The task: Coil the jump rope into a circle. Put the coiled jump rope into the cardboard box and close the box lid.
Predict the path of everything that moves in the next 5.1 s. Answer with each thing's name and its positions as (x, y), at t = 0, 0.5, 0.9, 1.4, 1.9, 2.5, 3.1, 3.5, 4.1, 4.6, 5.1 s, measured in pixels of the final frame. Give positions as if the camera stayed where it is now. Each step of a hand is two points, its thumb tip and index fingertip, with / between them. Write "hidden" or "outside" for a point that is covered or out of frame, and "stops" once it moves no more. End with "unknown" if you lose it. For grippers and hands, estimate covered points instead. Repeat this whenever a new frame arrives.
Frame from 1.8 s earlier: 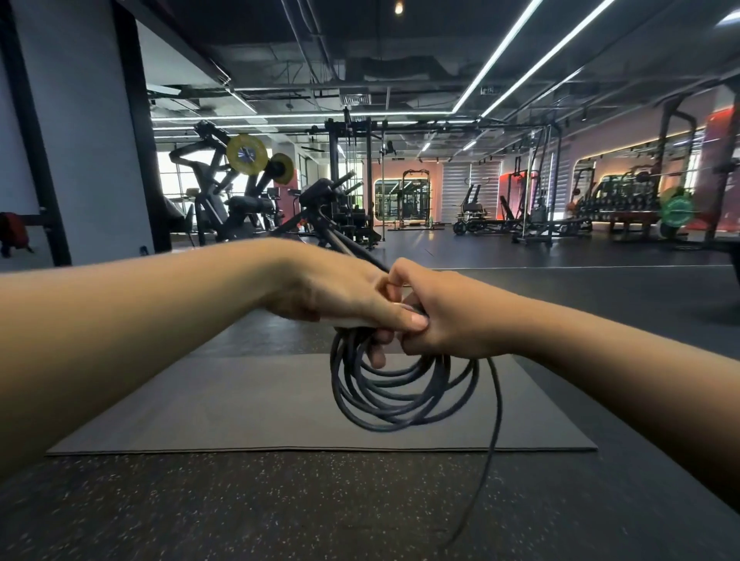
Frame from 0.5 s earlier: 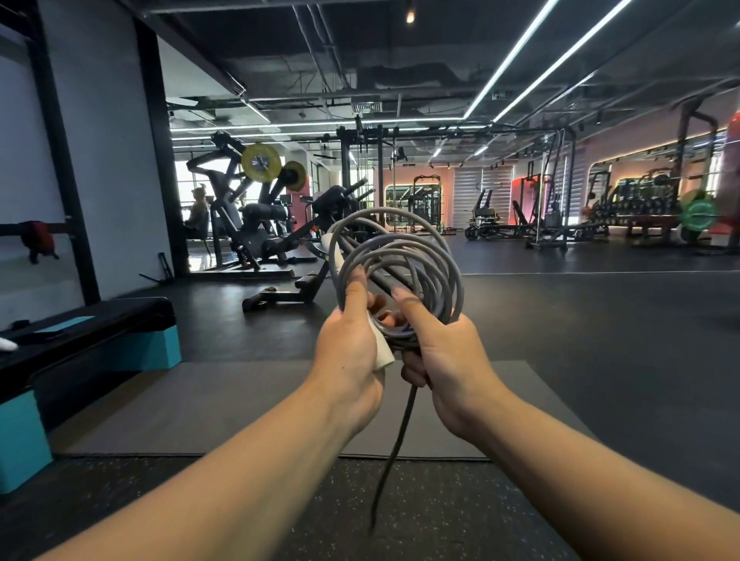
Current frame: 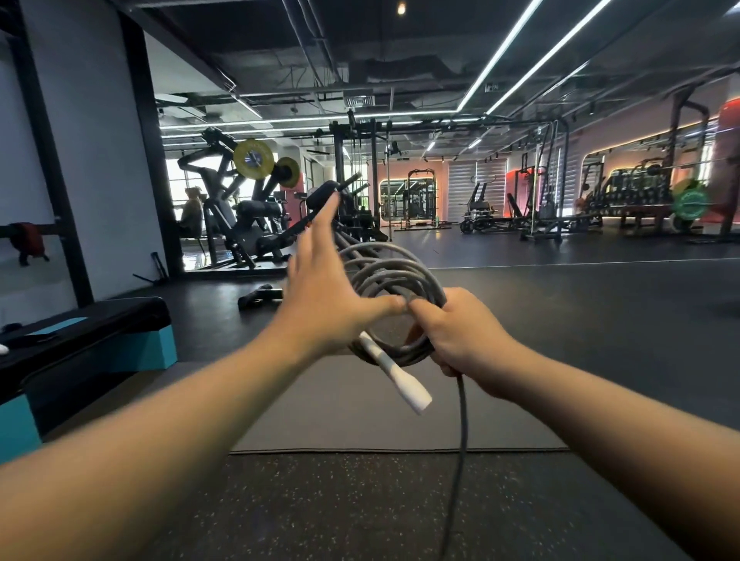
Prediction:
gray jump rope with white handle: (391, 298) (384, 357) (370, 353) (383, 285) (376, 279) (388, 319) (397, 361) (377, 311) (373, 308) (281, 345) outside
left hand: (410, 300)/(345, 197) (433, 306)/(402, 325) (414, 285)/(375, 318) (335, 217)/(340, 267) (337, 257)/(362, 277) (378, 308)/(362, 216) (396, 329)/(409, 320) (361, 297)/(373, 300) (374, 310)/(367, 316) (260, 345)/(268, 355) outside
right hand: (411, 303)/(416, 326) (407, 317)/(432, 331) (387, 315)/(405, 318) (453, 238)/(400, 293) (390, 272)/(388, 302) (395, 320)/(405, 332) (394, 334)/(405, 330) (455, 271)/(434, 309) (399, 311)/(394, 328) (307, 352)/(295, 355) outside

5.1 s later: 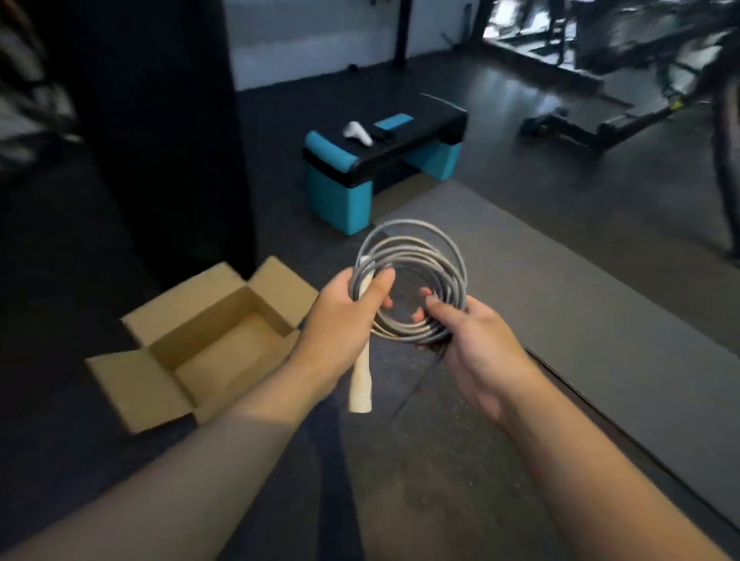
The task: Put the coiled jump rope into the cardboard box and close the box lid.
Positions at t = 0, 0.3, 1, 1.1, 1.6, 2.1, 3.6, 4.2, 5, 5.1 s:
gray jump rope with white handle: (408, 283) (277, 271) (198, 283) (201, 297) (228, 346) (224, 345) (206, 322) stops
brown cardboard box: (220, 345) (220, 345) (220, 345) (220, 345) (220, 345) (220, 345) (212, 324) (236, 349) (222, 334) (222, 336)
left hand: (382, 267)/(383, 294) (256, 261)/(259, 271) (185, 287)/(184, 291) (189, 305)/(190, 310) (220, 354)/(214, 354) (221, 357)/(206, 362) (157, 330)/(152, 338) (219, 374)/(201, 348) (253, 355)/(228, 329) (268, 376)/(252, 336)
right hand: (417, 298)/(407, 292) (303, 282)/(293, 278) (214, 291)/(213, 286) (215, 306)/(215, 301) (243, 348)/(243, 344) (237, 351)/(245, 328) (245, 289)/(259, 271) (257, 338)/(242, 322) (229, 320)/(216, 306) (220, 313)/(209, 299)

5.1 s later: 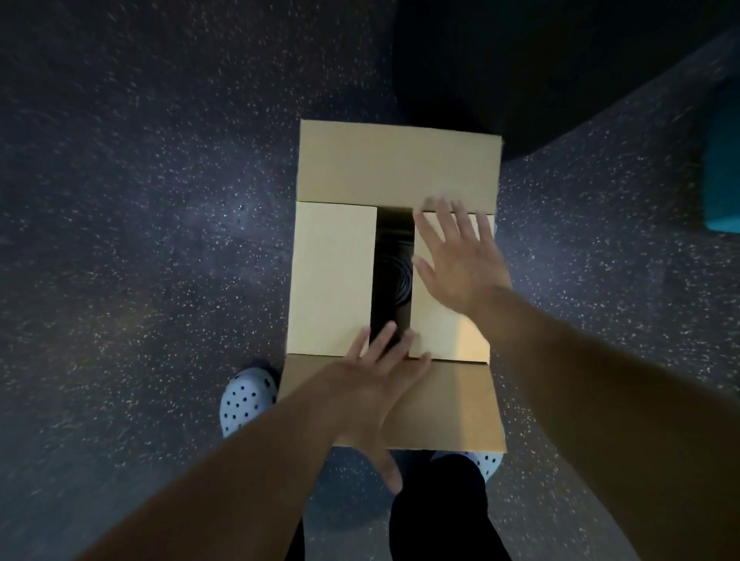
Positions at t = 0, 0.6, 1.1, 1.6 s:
left hand: (394, 477)/(427, 345) (390, 395)/(429, 318) (380, 303)/(394, 248) (378, 309)/(382, 260)
right hand: (419, 251)/(424, 204) (393, 170)/(417, 119) (411, 306)/(413, 268) (398, 298)/(398, 257)

